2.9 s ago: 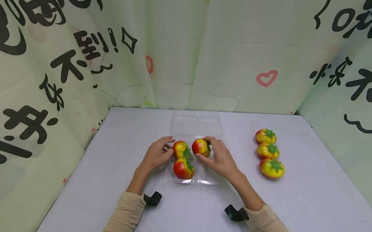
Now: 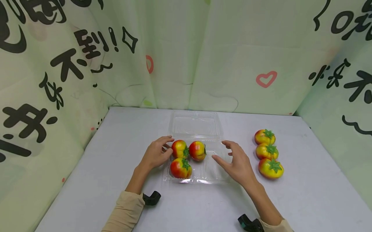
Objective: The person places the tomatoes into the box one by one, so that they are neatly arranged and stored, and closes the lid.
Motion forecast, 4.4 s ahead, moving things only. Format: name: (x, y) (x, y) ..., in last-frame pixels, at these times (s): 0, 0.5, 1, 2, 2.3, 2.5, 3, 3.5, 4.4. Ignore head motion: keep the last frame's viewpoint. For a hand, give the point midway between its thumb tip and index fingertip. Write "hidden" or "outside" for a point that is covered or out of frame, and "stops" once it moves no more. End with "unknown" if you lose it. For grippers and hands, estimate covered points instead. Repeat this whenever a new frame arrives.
right hand: (222, 149) (228, 150) (235, 149) (249, 151) (252, 152) (255, 152) (258, 156) (261, 158) (270, 164)

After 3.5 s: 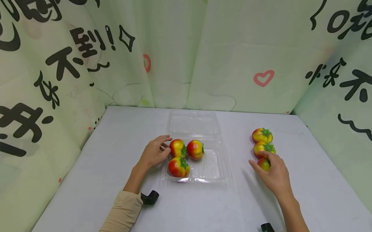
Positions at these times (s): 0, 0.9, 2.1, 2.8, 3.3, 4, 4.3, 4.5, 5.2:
red and yellow tomato: (267, 166) (270, 167) (262, 163) (255, 159) (248, 156) (240, 153) (236, 153) (234, 154) (226, 155)
right hand: (259, 157) (267, 163) (259, 159) (251, 156) (246, 154) (237, 151) (234, 152) (231, 152) (224, 153)

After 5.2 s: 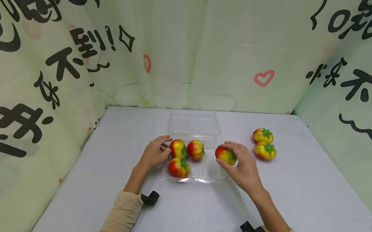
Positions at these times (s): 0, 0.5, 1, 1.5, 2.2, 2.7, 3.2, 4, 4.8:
red and yellow tomato: (226, 155) (218, 159) (212, 162) (208, 166) (201, 168) stops
right hand: (224, 153) (216, 157) (211, 160) (206, 163) (200, 165) (199, 164) (200, 163) (208, 160) (215, 156)

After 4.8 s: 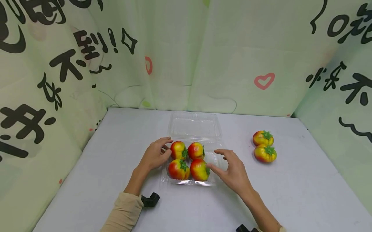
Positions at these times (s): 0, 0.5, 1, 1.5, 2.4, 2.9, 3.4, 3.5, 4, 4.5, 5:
right hand: (215, 158) (221, 155) (229, 150) (237, 146) (250, 144) (258, 144) (261, 145) (261, 146) (264, 149) (268, 151) (271, 151)

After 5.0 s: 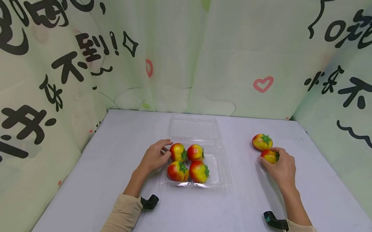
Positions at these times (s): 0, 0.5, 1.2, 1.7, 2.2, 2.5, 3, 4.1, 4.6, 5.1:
red and yellow tomato: (270, 157) (270, 158) (265, 155) (259, 153) (253, 148) (250, 147) (242, 148) (228, 150) (222, 150) (216, 152)
right hand: (270, 154) (271, 153) (267, 151) (262, 148) (256, 145) (252, 144) (244, 145) (230, 148) (223, 148) (218, 149)

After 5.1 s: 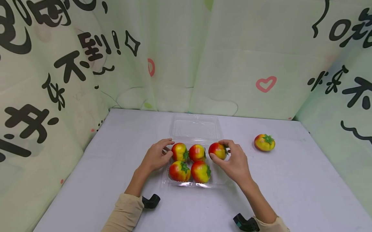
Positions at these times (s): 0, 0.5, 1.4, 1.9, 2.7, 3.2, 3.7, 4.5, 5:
right hand: (220, 149) (217, 150) (216, 150) (221, 144) (237, 135) (249, 131) (259, 130) (262, 135) (264, 138)

